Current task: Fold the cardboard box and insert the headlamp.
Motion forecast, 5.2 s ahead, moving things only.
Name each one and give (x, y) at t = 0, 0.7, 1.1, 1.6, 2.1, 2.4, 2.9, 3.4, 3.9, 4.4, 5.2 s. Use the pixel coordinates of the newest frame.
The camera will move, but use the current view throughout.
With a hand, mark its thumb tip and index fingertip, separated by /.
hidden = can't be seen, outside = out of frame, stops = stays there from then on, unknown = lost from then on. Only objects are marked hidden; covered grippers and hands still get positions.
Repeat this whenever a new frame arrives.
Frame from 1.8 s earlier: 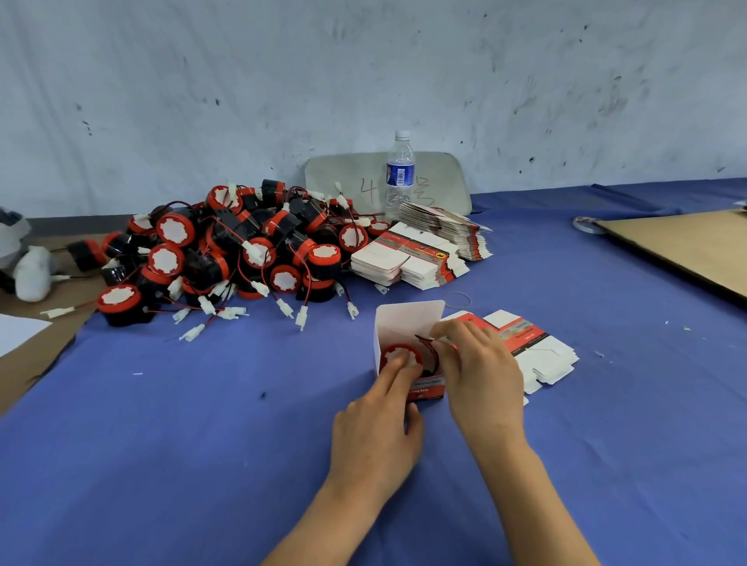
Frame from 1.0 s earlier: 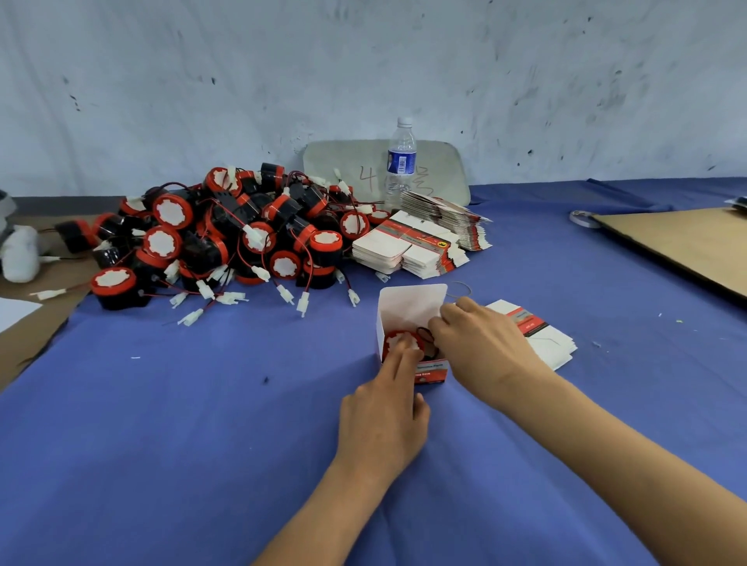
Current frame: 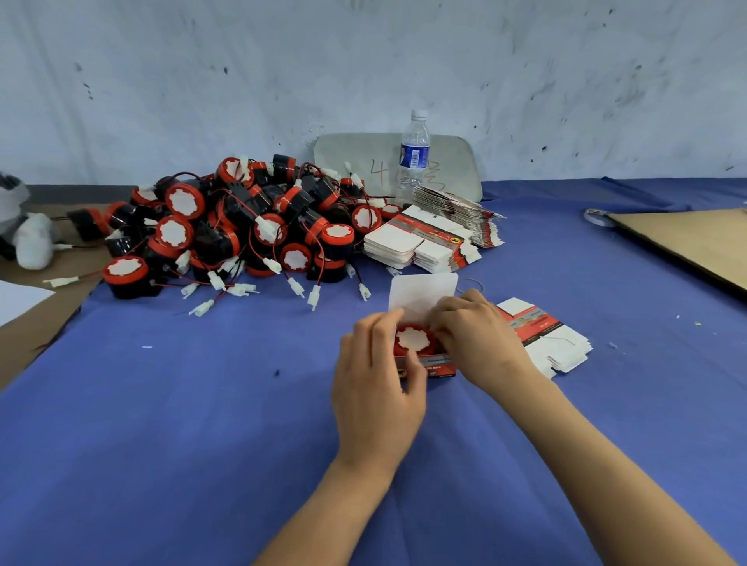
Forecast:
red and white cardboard box: (424, 341) (424, 343) (421, 350) (413, 352) (415, 353) (419, 355) (433, 367) (434, 371) (416, 369) (413, 371) (406, 365)
red and black headlamp: (413, 341) (415, 344) (413, 350) (396, 357) (398, 356) (393, 368) hidden hidden hidden hidden hidden
left hand: (409, 355)/(401, 312) (400, 348)/(412, 330) (388, 351)/(408, 339) (419, 342)/(412, 333) (435, 361)/(409, 327) (413, 359)/(409, 349) (417, 367)/(428, 354) (423, 367)/(434, 345) (431, 369)/(393, 308) (445, 395)/(368, 297) (435, 401)/(385, 300)
right hand: (435, 319)/(423, 318) (453, 309)/(444, 299) (435, 325)/(427, 298) (428, 330)/(410, 310) (423, 326)/(407, 326) (425, 334)/(415, 323) (443, 311)/(422, 305) (440, 330)/(421, 300) (414, 346)/(401, 313) (405, 363)/(388, 337) (398, 377)/(381, 327)

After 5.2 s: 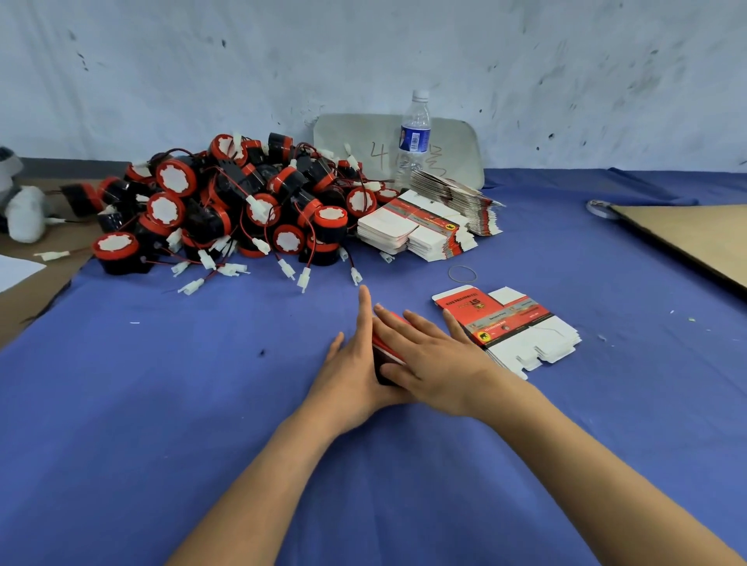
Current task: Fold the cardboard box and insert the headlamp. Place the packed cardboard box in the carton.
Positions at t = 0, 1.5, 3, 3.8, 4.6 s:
red and white cardboard box: (390, 350) (425, 348) outside hidden hidden
red and white cardboard box: (511, 323) (511, 323) (511, 323) (505, 322) (508, 271)
left hand: (419, 387)/(370, 283) (397, 334)/(398, 313) (407, 358)/(433, 338) (406, 349)/(428, 331) (399, 345)/(421, 326)
right hand: (382, 361)/(367, 311) (440, 345)/(443, 325) outside (453, 324)/(488, 315) (531, 290)/(527, 266)

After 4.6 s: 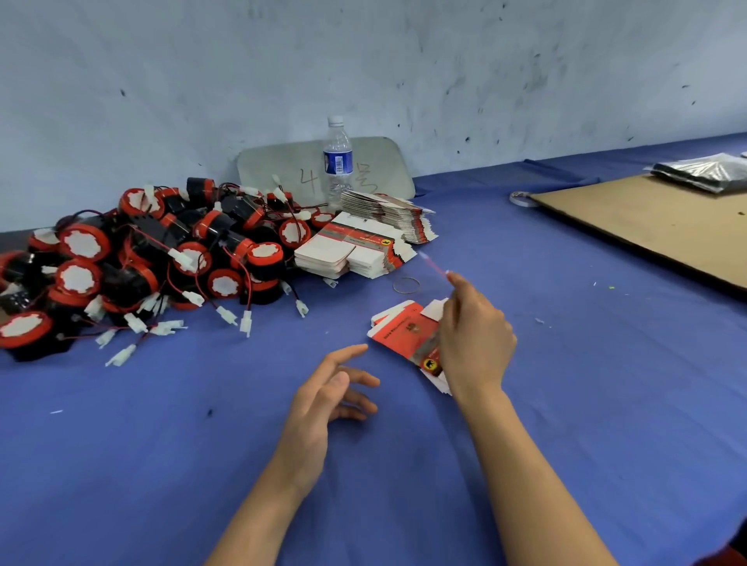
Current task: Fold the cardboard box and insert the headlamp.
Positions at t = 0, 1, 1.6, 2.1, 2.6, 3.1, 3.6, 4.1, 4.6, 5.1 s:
red and white cardboard box: (441, 278) (346, 330) (335, 334) (386, 329) (332, 341) (337, 346) (332, 339) (330, 352) (336, 343) (317, 361)
left hand: (344, 376)/(367, 350) (352, 362)/(292, 309) (352, 363)/(271, 322) (380, 381)/(330, 326) (376, 388)/(323, 313) (346, 358)/(277, 311) (314, 355)/(314, 340) (307, 353)/(322, 345) (283, 329)/(280, 306) (275, 339)/(263, 308)
right hand: (464, 292)/(457, 269) (375, 304)/(382, 282) (336, 326)/(377, 294) (380, 307)/(432, 289) (327, 316)/(303, 322) (359, 306)/(343, 331) (356, 327)/(349, 322) (369, 316)/(350, 335) (383, 296)/(359, 287) (370, 352)/(347, 278)

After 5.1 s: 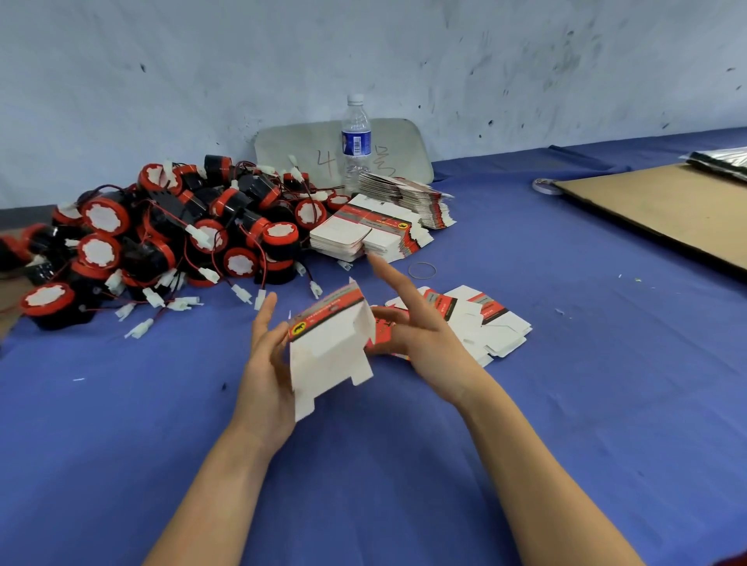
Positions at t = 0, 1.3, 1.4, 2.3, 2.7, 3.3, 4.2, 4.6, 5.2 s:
red and white cardboard box: (330, 341) (343, 330) (343, 329) (344, 337) (342, 338) (352, 339) (351, 336) (340, 327) (349, 328)
left hand: (289, 317)/(278, 286) (315, 324)/(305, 285) (318, 322)/(309, 300) (323, 329)/(321, 299) (315, 348)/(323, 291) (337, 335)/(307, 270) (352, 338)/(331, 307) (386, 360)/(281, 284) (362, 379)/(321, 291)
right hand: (384, 334)/(363, 258) (369, 299)/(347, 270) (371, 295)/(350, 267) (360, 320)/(344, 299) (363, 326)/(339, 274) (363, 319)/(338, 286) (357, 320)/(343, 303) (344, 322)/(342, 287) (343, 323)/(339, 285)

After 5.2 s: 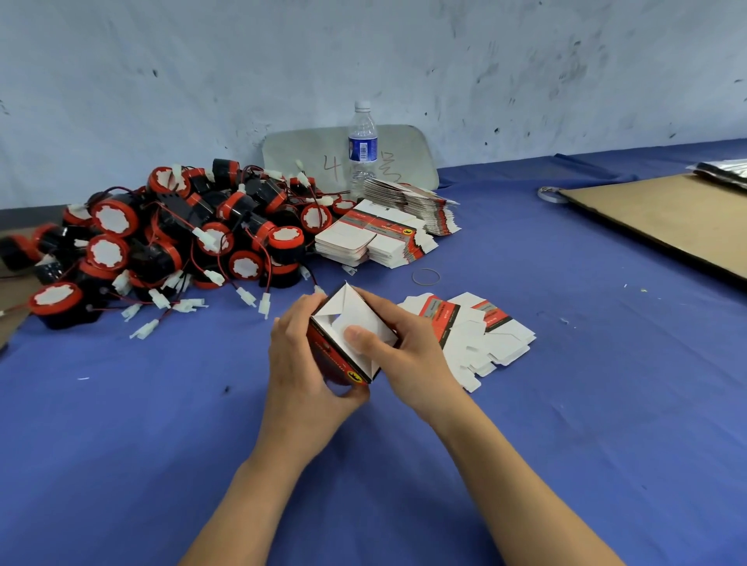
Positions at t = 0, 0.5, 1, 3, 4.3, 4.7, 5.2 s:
red and white cardboard box: (353, 334) (350, 334) (353, 332) hidden (359, 303) stops
red and black headlamp: hidden hidden hidden hidden (86, 428) (86, 428) (102, 442)
pile of red and black headlamps: (180, 238) (180, 238) (180, 238) hidden (222, 272) stops
left hand: (364, 384)/(325, 296) (366, 384)/(322, 295) (369, 368)/(307, 282) unknown
right hand: (347, 329)/(343, 291) (348, 328)/(349, 279) (366, 316)/(359, 282) unknown

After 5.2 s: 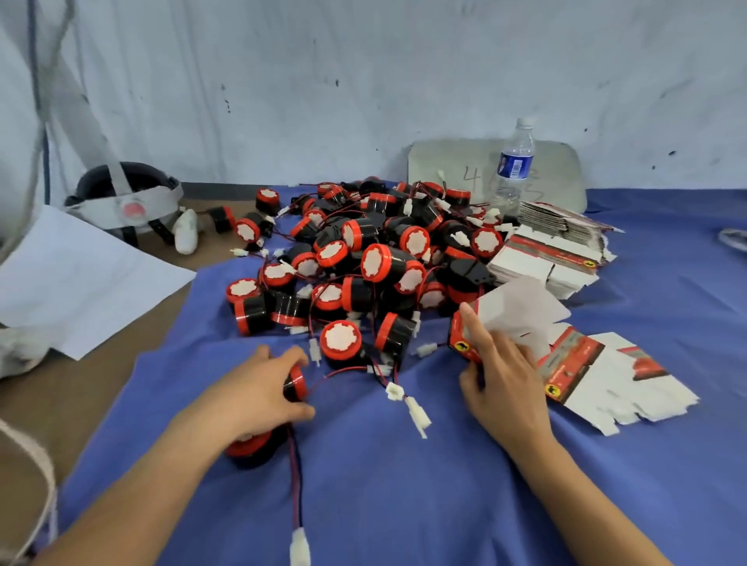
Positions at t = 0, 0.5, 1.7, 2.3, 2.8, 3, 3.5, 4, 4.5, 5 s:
red and white cardboard box: (502, 323) (505, 328) (474, 341) (481, 342) (479, 344) (478, 341) (478, 340) (482, 345) (487, 347) (487, 349)
red and black headlamp: (286, 384) (461, 293) (504, 337) (487, 343) (491, 340) (488, 339) (484, 338) (487, 351) (491, 353) (494, 363)
left hand: (313, 408)/(306, 365) (497, 314)/(460, 268) (480, 361)/(470, 303) (484, 369)/(436, 296) (490, 371)/(465, 326) (493, 373)/(466, 326) (500, 369)/(452, 304) (485, 368)/(486, 307) (494, 376)/(478, 324) (501, 387)/(489, 331)
right hand: (476, 370)/(467, 301) (473, 360)/(464, 337) (472, 358)/(505, 299) (470, 363)/(489, 308) (480, 364)/(482, 321) (481, 366)/(485, 334) (499, 365)/(494, 330) (512, 343)/(508, 325) (524, 346)/(520, 323) (501, 356)/(491, 339)

